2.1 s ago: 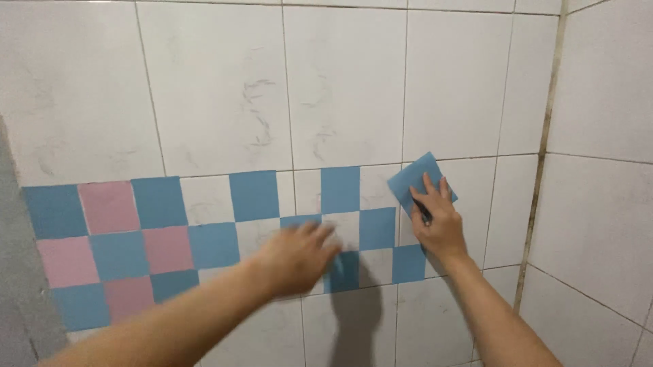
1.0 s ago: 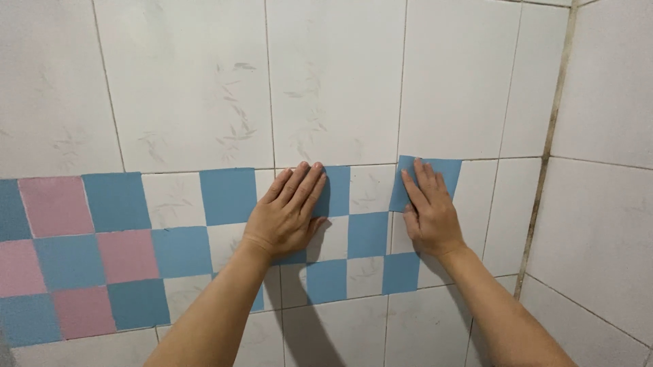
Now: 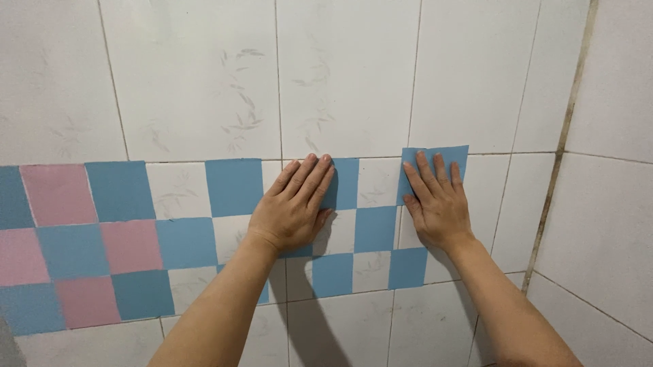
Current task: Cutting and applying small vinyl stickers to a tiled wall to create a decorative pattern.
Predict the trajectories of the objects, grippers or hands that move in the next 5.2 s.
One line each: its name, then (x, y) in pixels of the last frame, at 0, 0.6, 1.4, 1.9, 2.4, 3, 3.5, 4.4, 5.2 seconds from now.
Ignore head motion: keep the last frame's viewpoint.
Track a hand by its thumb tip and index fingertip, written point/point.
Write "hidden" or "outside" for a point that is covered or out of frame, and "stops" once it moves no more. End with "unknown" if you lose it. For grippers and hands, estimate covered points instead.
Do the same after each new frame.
small blue vinyl square: (434, 176) (432, 176) (434, 170) outside outside outside outside outside outside
left hand: (330, 209)/(334, 166) (329, 208)/(333, 165) outside outside outside outside outside outside outside
right hand: (405, 195)/(403, 164) (400, 197)/(408, 162) (406, 197)/(427, 183) outside outside outside outside outside outside

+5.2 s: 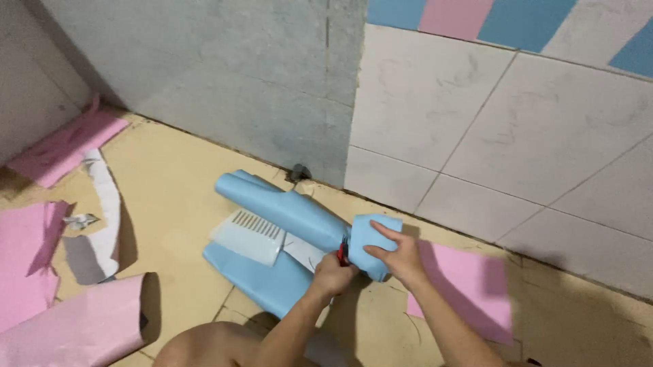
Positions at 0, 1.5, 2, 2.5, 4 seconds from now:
small blue vinyl square: (373, 243) (376, 251) (390, 237) (389, 235) (383, 239)
red-handled thread snips: (344, 252) (352, 271) (355, 268) (357, 258) (351, 252)
left hand: (355, 266)/(347, 263) (356, 276)/(355, 284) (363, 272)/(362, 283) (366, 264)/(363, 277) (360, 260)/(357, 268)
right hand: (364, 251)/(375, 222) (361, 254)/(377, 230) (379, 240)/(397, 213) (372, 243)/(391, 213) (368, 250)/(379, 226)

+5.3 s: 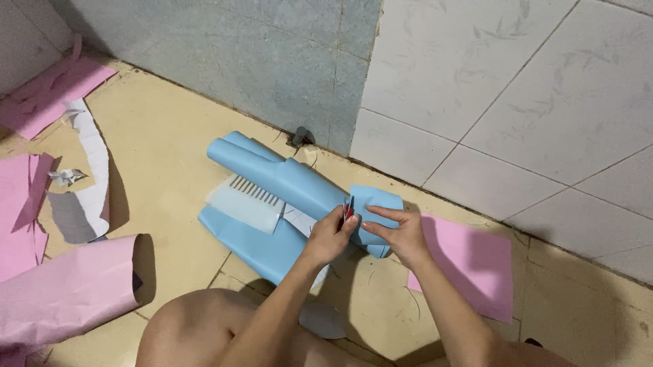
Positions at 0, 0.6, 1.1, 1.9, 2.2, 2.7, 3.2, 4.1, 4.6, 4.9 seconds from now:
small blue vinyl square: (374, 215) (371, 219) (384, 211) (397, 203) (427, 184) outside hidden hidden hidden hidden
red-handled thread snips: (348, 211) (342, 204) (319, 196) (338, 211) (365, 196) outside hidden hidden hidden hidden
left hand: (356, 216)/(352, 227) (352, 208)/(349, 220) (330, 198)/(335, 199) (364, 221)/(357, 218) (386, 204)/(382, 204) outside unknown
right hand: (362, 230)/(369, 208) (359, 235)/(363, 214) (374, 223)/(386, 188) (404, 196)/(423, 161) (480, 159)/(498, 123) outside unknown

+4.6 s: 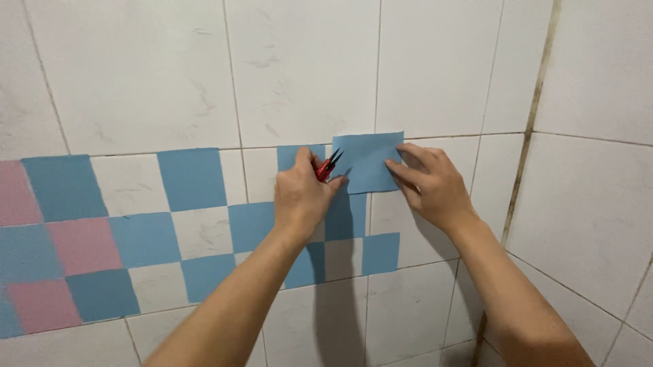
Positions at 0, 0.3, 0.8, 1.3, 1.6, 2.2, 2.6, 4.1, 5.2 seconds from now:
small blue vinyl square: (367, 163) (370, 167) (372, 168) (371, 170) (380, 160) (390, 167) (355, 196) outside outside
red-handled thread snips: (326, 167) (327, 171) (331, 169) (329, 171) (315, 218) outside outside outside outside
left hand: (342, 182)/(321, 170) (340, 186)/(322, 172) (341, 186)/(321, 173) (341, 189)/(318, 176) (342, 228)/(322, 234) unknown
right hand: (397, 177)/(387, 162) (391, 168)/(411, 136) (384, 174)/(409, 166) (389, 177)/(409, 177) (394, 173)/(421, 167) (411, 184)/(425, 176) (375, 205)/(374, 209) outside outside

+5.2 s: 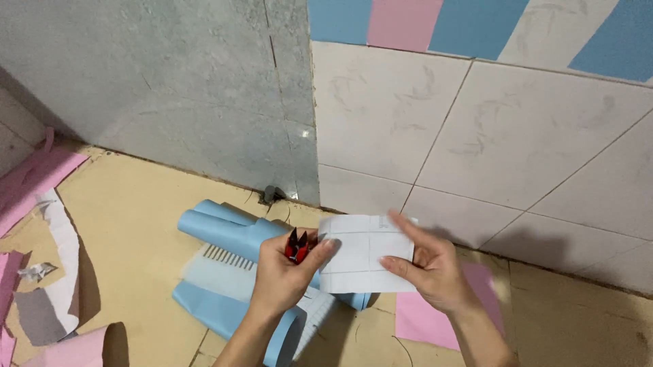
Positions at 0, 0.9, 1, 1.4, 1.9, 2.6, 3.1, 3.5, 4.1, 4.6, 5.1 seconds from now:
small blue vinyl square: (366, 253) (375, 251) (373, 243) (369, 270) (377, 264) (357, 246) (387, 238) (391, 229) stops
red-handled thread snips: (297, 248) (299, 246) (303, 250) (310, 272) (318, 247) (293, 238) (319, 241) (365, 268) (361, 262) stops
left hand: (332, 245)/(329, 255) (337, 254)/(337, 236) (330, 257)/(335, 244) (314, 277)/(331, 280) (349, 259)/(337, 253) (329, 240)/(311, 254) (333, 248)/(344, 242) (369, 274)/(377, 273) (363, 273)/(371, 268) stops
right hand: (388, 268)/(390, 218) (399, 270)/(394, 227) (401, 258)/(390, 234) (399, 254)/(379, 232) (394, 263)/(392, 213) (431, 256)/(421, 216) (400, 248)/(404, 221) (403, 241)/(409, 215) (400, 243)/(405, 217) stops

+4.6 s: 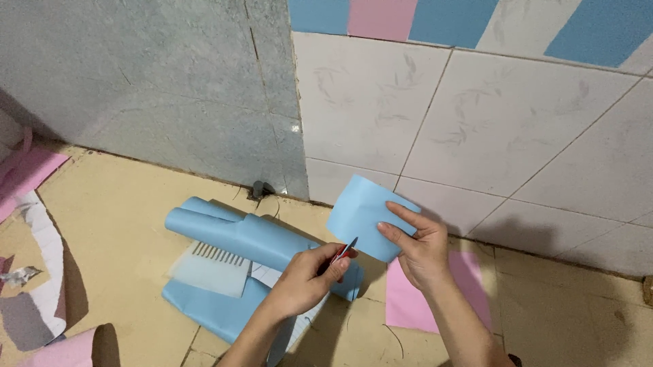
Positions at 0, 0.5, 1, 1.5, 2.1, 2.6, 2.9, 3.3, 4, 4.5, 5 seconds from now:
small blue vinyl square: (372, 217) (371, 217) (370, 217) (368, 219) (367, 218) (360, 225) (360, 240) (356, 244) (353, 245) (347, 248) (342, 250)
red-handled thread snips: (344, 253) (344, 251) (343, 250) (344, 248) (343, 249) (330, 244) (323, 246) (318, 248) (319, 248) stops
left hand: (347, 260)/(353, 260) (348, 260)/(355, 258) (345, 258)/(353, 257) (346, 257)/(342, 273) (346, 258)/(344, 269) (340, 250)/(330, 249) (326, 256)/(326, 247) (323, 255)/(326, 245) stops
right hand: (384, 233)/(388, 207) (381, 232)/(387, 207) (381, 232)/(386, 207) (379, 234)/(384, 207) (379, 234)/(385, 209) (397, 218)/(398, 194) (388, 246)/(383, 218) (387, 250)/(382, 221) (382, 252)/(377, 222) (374, 254)/(369, 224) (367, 254)/(363, 223)

